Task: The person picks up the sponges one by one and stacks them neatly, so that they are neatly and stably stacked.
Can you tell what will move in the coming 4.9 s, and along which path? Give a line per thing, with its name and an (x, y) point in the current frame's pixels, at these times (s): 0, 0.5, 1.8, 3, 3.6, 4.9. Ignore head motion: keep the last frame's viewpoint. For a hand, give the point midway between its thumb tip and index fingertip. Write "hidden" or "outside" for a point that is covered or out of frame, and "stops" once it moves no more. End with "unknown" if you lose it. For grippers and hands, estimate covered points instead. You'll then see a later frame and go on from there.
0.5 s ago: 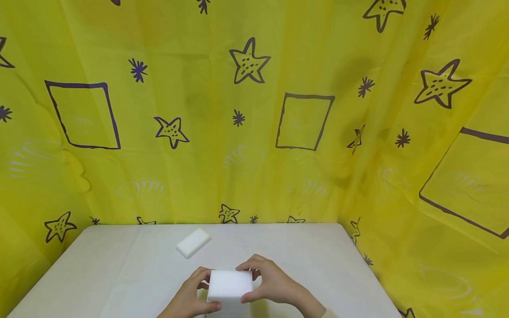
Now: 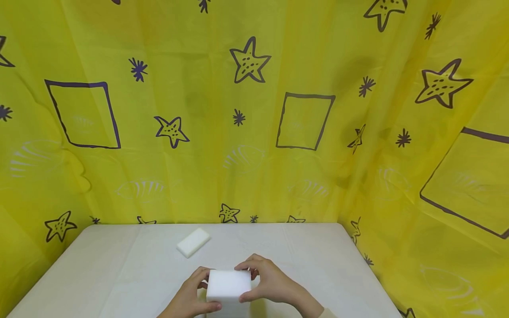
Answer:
left hand: (225, 290) (225, 289) (226, 285) (195, 238) (187, 245) (189, 250)

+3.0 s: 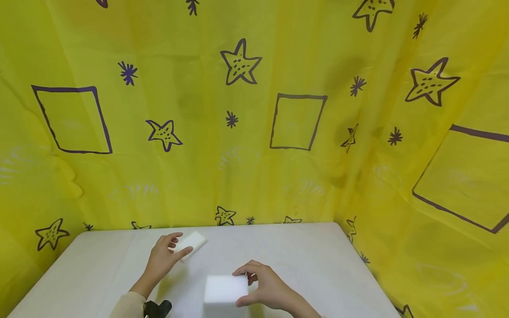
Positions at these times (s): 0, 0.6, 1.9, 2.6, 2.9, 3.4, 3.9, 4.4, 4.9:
white rectangular sponge: (190, 245) (190, 245) (189, 246) (188, 246) (190, 247) (193, 247) (198, 243) (206, 246) (208, 253)
left hand: (190, 242) (183, 249) (185, 254) (185, 254) (187, 255) (190, 254) (194, 249) (200, 251) (201, 259)

